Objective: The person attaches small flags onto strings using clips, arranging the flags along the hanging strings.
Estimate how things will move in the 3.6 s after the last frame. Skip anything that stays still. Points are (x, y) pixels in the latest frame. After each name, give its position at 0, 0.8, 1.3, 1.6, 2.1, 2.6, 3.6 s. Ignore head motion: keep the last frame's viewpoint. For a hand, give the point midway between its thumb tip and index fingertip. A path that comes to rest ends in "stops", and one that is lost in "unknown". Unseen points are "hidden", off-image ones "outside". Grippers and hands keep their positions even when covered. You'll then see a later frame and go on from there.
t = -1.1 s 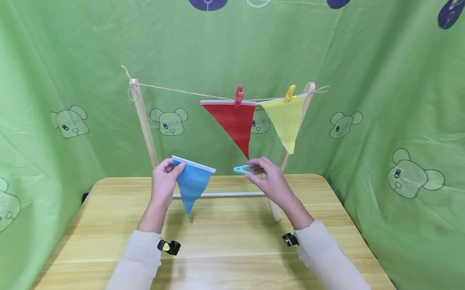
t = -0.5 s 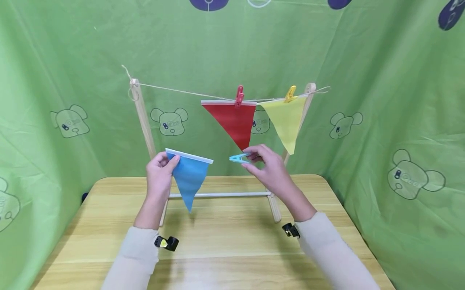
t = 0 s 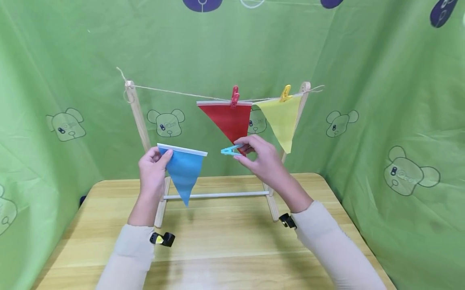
blue triangular flag: (184, 169) (178, 162) (180, 155) (180, 150) (181, 146) (180, 139) (178, 130)
light blue clothespin: (231, 151) (222, 139) (221, 127) (220, 121) (217, 114) (213, 102) (199, 88)
left hand: (183, 149) (175, 143) (176, 134) (176, 130) (176, 123) (175, 116) (173, 106)
right hand: (247, 151) (238, 139) (237, 129) (236, 123) (233, 115) (229, 103) (216, 88)

